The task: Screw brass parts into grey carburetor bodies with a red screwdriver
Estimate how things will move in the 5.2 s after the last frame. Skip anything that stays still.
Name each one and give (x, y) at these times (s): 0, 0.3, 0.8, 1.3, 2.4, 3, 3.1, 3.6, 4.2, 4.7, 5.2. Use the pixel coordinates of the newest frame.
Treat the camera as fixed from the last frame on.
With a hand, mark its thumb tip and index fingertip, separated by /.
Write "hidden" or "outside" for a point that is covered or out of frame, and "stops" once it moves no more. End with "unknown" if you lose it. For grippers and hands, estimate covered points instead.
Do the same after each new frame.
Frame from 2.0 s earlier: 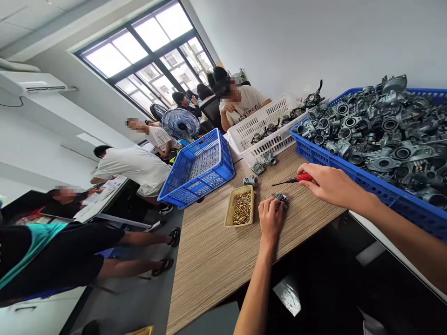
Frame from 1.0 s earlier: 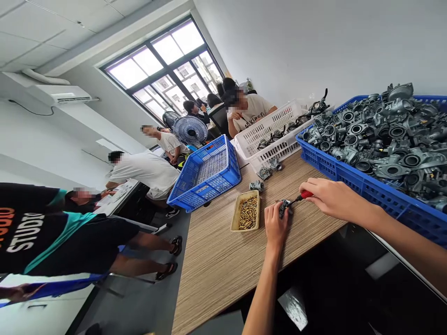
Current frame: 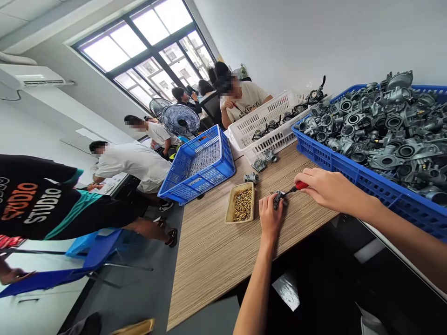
right hand: (303, 187)/(301, 188) (303, 188)/(301, 189) (302, 194)/(299, 188) (303, 191)/(302, 187) (295, 195)/(301, 191) (297, 194)/(298, 191) stops

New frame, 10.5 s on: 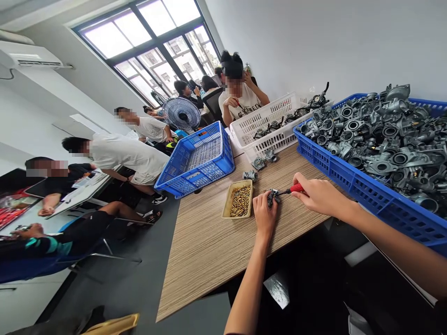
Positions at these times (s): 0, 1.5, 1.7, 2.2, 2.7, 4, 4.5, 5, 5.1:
red-handled screwdriver: (291, 190) (294, 185) (295, 181) (288, 171) stops
grey carburetor body: (273, 196) (269, 194) (269, 194) (273, 194) (272, 196) hidden hidden outside outside
left hand: (273, 197)/(272, 192) (265, 194)/(263, 189) (266, 194)/(265, 189) (261, 193)/(267, 191) (263, 196)/(265, 190) (267, 198)/(269, 192) stops
right hand: (295, 192)/(296, 187) (298, 188)/(301, 185) (299, 184)/(303, 181) (266, 194)/(272, 184) (262, 198)/(271, 189) unknown

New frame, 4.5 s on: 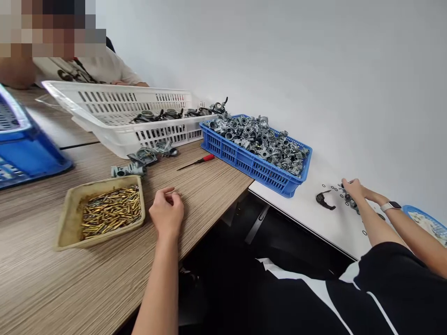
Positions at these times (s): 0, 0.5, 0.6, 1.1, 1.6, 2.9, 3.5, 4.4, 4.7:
grey carburetor body: (344, 190) (336, 193) (337, 193) (340, 194) hidden hidden hidden hidden hidden
grey carburetor body: hidden hidden hidden hidden hidden hidden hidden (285, 142) (267, 140)
right hand: (343, 180)/(349, 182) (348, 187)/(352, 184) (345, 190)/(349, 188) (337, 192)/(346, 195) (308, 159)/(308, 161) (298, 170)/(297, 170) (298, 167)/(296, 168) (287, 145)/(286, 147) (267, 142)/(267, 144)

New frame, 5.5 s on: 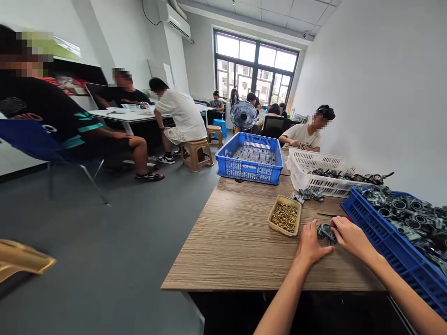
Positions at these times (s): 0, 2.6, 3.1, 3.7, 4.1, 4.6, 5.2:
right hand: (334, 227)/(333, 230) (344, 240)/(342, 237) (339, 239)/(337, 236) stops

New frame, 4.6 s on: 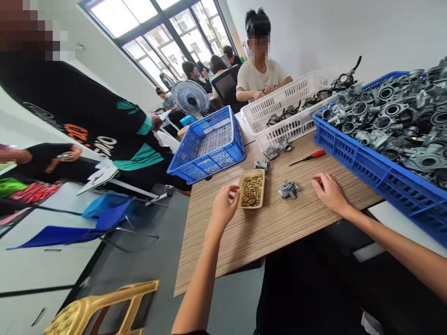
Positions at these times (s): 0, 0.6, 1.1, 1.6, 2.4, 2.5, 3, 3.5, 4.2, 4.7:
left hand: (239, 192)/(241, 190) (239, 194)/(246, 193) (241, 197)/(244, 197) (243, 200)/(244, 199) (243, 202)/(245, 200) (243, 203)/(244, 200) (242, 196)/(242, 196) (252, 185)/(251, 188) (255, 182)/(255, 183) (255, 182)/(254, 184)

